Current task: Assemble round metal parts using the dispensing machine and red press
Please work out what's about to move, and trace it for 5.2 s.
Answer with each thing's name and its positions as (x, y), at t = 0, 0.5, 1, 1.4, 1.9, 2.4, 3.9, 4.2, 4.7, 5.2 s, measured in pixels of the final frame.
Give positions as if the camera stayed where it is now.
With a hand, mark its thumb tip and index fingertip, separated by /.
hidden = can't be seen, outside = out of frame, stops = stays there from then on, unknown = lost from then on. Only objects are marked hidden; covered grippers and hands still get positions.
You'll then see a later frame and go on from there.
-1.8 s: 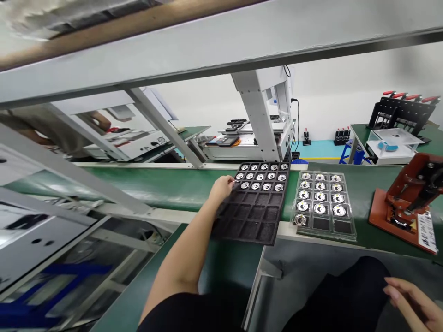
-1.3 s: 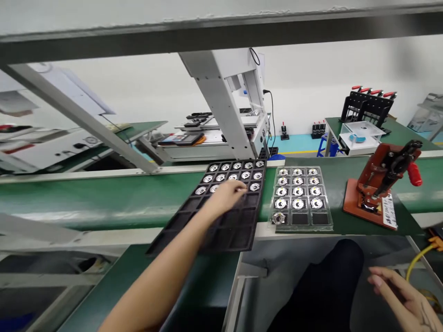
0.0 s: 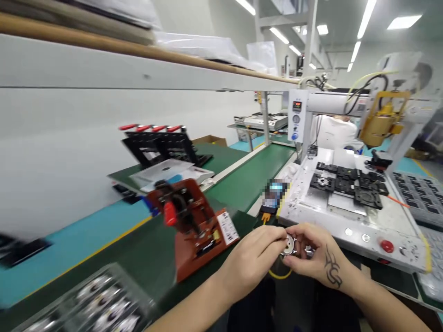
round silver watch case: (288, 245) (355, 207) (347, 188) (323, 181) stops
round silver watch case: (323, 182) (325, 178) (326, 176) (310, 163) (298, 182) (315, 231) (316, 250) (315, 250) (317, 254) (318, 255)
left hand: (284, 248)/(293, 251) (323, 185)/(325, 170) (323, 183)/(325, 175) (312, 171)/(311, 162) (298, 193)/(299, 179) (313, 249)/(316, 227) (330, 281)/(323, 249) (330, 281)/(323, 251) (336, 288)/(327, 254) (335, 292)/(326, 256)
right hand: (283, 260)/(283, 239) (354, 212)/(355, 202) (345, 190)/(346, 186) (321, 185)/(323, 182) (320, 180)/(321, 182) (330, 237)/(322, 222) (327, 263)/(321, 248) (328, 263)/(322, 248) (332, 267)/(325, 248) (333, 272)/(326, 251)

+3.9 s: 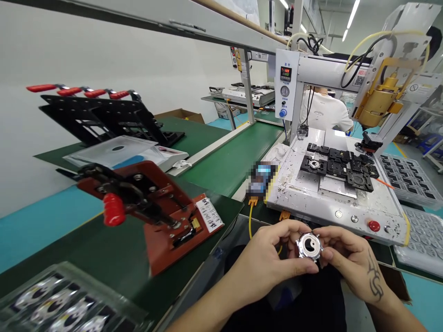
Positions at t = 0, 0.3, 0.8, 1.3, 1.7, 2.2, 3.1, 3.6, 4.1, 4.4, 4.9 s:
round silver watch case: (309, 246) (309, 247) (311, 253) (312, 254) (314, 254) (315, 253) (316, 253) (315, 248) (317, 248) (322, 246) (316, 248)
left hand: (321, 272)/(313, 238) (322, 274)/(314, 241) (328, 280)/(318, 245) (326, 283)/(318, 247) (325, 283)/(316, 244) (330, 284)/(320, 243) (333, 281)/(322, 246) (328, 277)/(322, 239) (322, 271)/(319, 238) (318, 263)/(322, 239) (308, 259)/(312, 242)
right hand: (317, 252)/(311, 236) (319, 252)/(312, 237) (323, 257)/(316, 238) (324, 260)/(317, 240) (326, 265)/(317, 245) (326, 259)/(320, 239) (328, 259)/(320, 240) (324, 255)/(319, 237) (327, 258)/(323, 239) (330, 258)/(326, 239) (394, 228)/(405, 235)

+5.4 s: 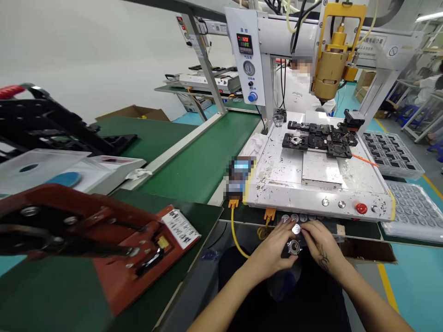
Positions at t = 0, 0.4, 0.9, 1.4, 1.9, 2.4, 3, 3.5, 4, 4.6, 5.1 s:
round silver watch case: (293, 247) (288, 250) (295, 234) (284, 252) (276, 259) (276, 259) (277, 262) (281, 261) (282, 261) (279, 260) (266, 259)
round metal case back: hidden hidden hidden (302, 243) (294, 252) (296, 258) (291, 258) (276, 267) (275, 267) (273, 263) (257, 264)
left hand: (292, 257)/(298, 242) (287, 263)/(294, 248) (295, 244)/(297, 231) (291, 266)/(285, 243) (273, 261)/(280, 241) (272, 259)/(281, 242) (274, 262)/(283, 243) (278, 262)/(286, 242) (281, 263)/(288, 242) (281, 264)/(283, 235) (270, 264)/(274, 263)
right hand: (304, 232)/(297, 230) (298, 235)/(291, 232) (319, 236)/(313, 235) (306, 239)/(301, 238) (300, 244)/(302, 247) (303, 247)/(309, 260) (297, 248)/(306, 261) (288, 256)/(294, 265) (289, 255)/(295, 266) (288, 260)/(283, 254) (271, 258)/(272, 253)

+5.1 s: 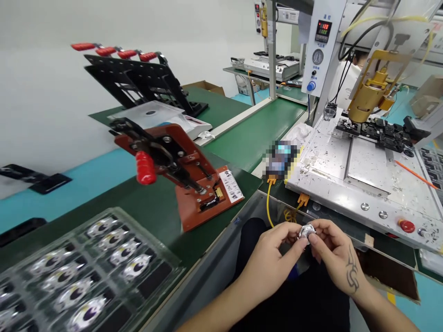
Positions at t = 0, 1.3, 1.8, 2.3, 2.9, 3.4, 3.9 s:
round silver watch case: (307, 232) (248, 188) (223, 193) (208, 199) (203, 205) stops
round silver watch case: hidden (188, 208) (198, 204) (130, 232) outside (12, 323) (99, 313)
round metal case back: (307, 231) (209, 204) (199, 201) (182, 207) (151, 223) hidden hidden
red-handled press lever: (145, 168) (117, 55) (147, 98) (147, 98) (144, 95) (137, 172) (143, 168)
left hand: (306, 239)/(308, 240) (14, 19)/(75, 52) (214, 200)/(211, 196) (157, 231)/(163, 222) (37, 287)/(53, 256) (86, 301)/(94, 266) (158, 288)/(150, 262)
right hand: (309, 234)/(307, 231) (248, 201)/(247, 184) (225, 199)/(223, 189) (205, 200)/(206, 193) (93, 40)/(117, 74) (123, 198)/(100, 214) (174, 255)/(164, 255)

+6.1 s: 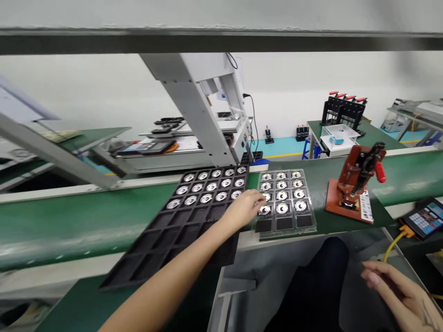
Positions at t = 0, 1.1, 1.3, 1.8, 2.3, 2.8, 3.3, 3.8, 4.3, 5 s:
round silver watch case: (264, 209) outside outside hidden hidden outside outside stops
left hand: (267, 202)/(267, 204) outside outside outside unknown
right hand: (367, 277)/(362, 267) (437, 278)/(432, 250) outside outside outside outside outside unknown

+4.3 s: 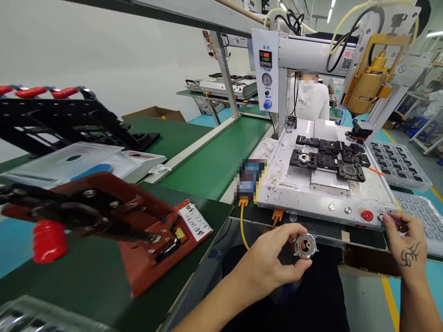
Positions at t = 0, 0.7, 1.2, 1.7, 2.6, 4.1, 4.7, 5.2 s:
round silver watch case: (305, 245) (306, 250) (305, 249) (309, 251) (310, 260) (310, 262) (311, 261) (310, 252)
left hand: (304, 260)/(307, 235) (309, 268)/(308, 240) (306, 266)/(307, 239) (308, 267)/(309, 240) (320, 283)/(311, 249) (319, 286)/(311, 250) (317, 282)/(311, 247) (317, 272)/(310, 241)
right hand: (385, 217)/(390, 216) (386, 217)/(391, 215) (386, 217)/(391, 216) (353, 250)/(347, 241) (321, 266)/(315, 248) (324, 271)/(317, 252) (324, 275)/(316, 256) (321, 259)/(316, 242)

